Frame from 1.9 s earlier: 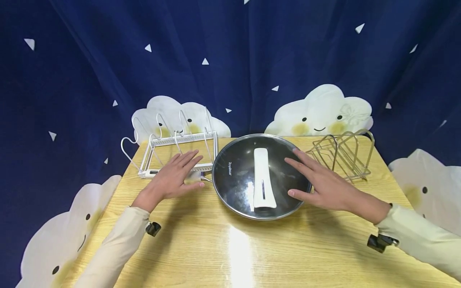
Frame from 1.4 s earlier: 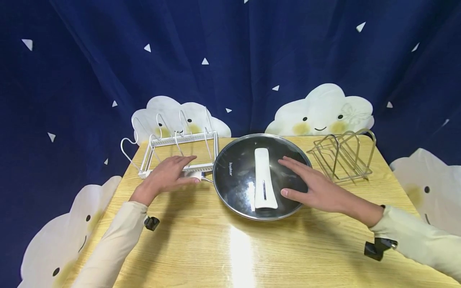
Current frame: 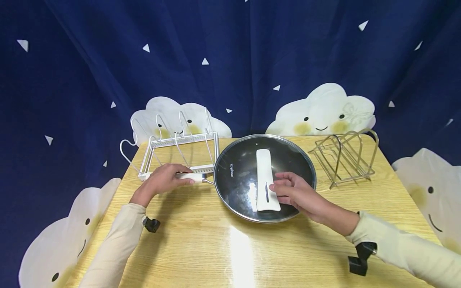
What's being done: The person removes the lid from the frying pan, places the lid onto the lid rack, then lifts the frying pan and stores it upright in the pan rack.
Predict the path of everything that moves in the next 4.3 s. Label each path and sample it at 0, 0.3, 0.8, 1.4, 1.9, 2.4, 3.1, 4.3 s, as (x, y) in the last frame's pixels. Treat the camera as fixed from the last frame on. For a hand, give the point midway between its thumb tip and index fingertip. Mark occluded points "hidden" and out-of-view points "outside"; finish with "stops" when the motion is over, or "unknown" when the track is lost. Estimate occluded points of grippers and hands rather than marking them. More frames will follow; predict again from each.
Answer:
right hand: (275, 181) (271, 183) (265, 187) (261, 189) (260, 189) (261, 188) (262, 187) (269, 186)

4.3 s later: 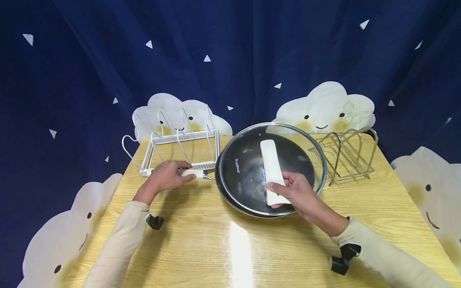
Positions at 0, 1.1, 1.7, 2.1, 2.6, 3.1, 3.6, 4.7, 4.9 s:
glass lid with white handle: (273, 169) (316, 141) (339, 132) (359, 126) (384, 120) (401, 119) (423, 113) (451, 112) (443, 113)
left hand: (196, 172) (214, 157) (238, 144) (253, 135) (271, 130) (286, 127) (305, 127) (335, 134) (335, 135)
right hand: (270, 182) (310, 164) (330, 158) (347, 153) (367, 147) (390, 144) (410, 139) (433, 140) (428, 141)

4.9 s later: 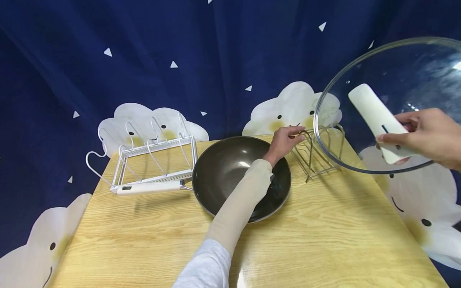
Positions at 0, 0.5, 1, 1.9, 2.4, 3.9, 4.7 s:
glass lid with white handle: (396, 106) (385, 109) (375, 112) (360, 117) (352, 116) (343, 118) (338, 119)
right hand: (386, 133) (372, 136) (360, 141) (346, 146) (341, 144) (334, 147) (333, 149)

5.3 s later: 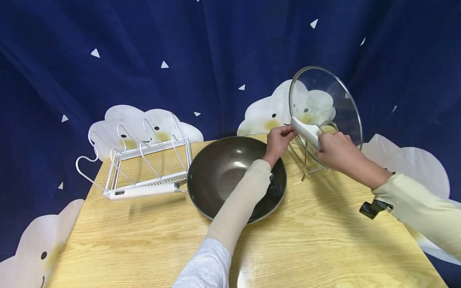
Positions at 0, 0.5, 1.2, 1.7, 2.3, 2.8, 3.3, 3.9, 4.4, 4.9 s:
left hand: (299, 130) (298, 131) (294, 133) (281, 133) (241, 141) (215, 153) (191, 162) (168, 175) (158, 183) (156, 186)
right hand: (323, 151) (319, 153) (313, 154) (311, 148) (305, 147) (299, 152) (278, 158) (276, 163) (279, 164) (283, 165)

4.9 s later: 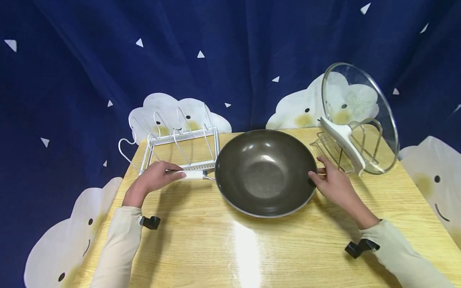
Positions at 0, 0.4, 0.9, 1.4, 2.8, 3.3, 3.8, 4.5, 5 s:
dark frying pan with white handle: (266, 173) (266, 172) (266, 172) (266, 169) (265, 160) (265, 159) stops
left hand: (186, 173) (187, 174) (186, 174) (187, 177) (192, 185) (193, 186) (194, 189) (198, 193) (201, 195)
right hand: (315, 163) (316, 168) (316, 167) (315, 160) (309, 142) (307, 141) (306, 138) (305, 136) (303, 133)

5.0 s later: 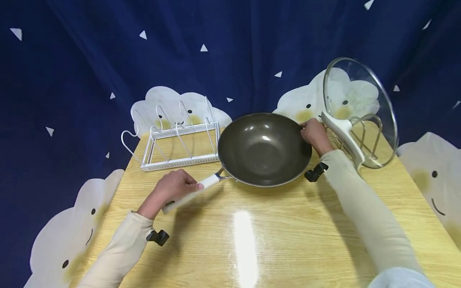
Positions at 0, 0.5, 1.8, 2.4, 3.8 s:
left hand: (203, 188) (206, 193) (221, 205) (227, 209) (254, 217)
right hand: (304, 128) (302, 125) (292, 118) (287, 117) (278, 112)

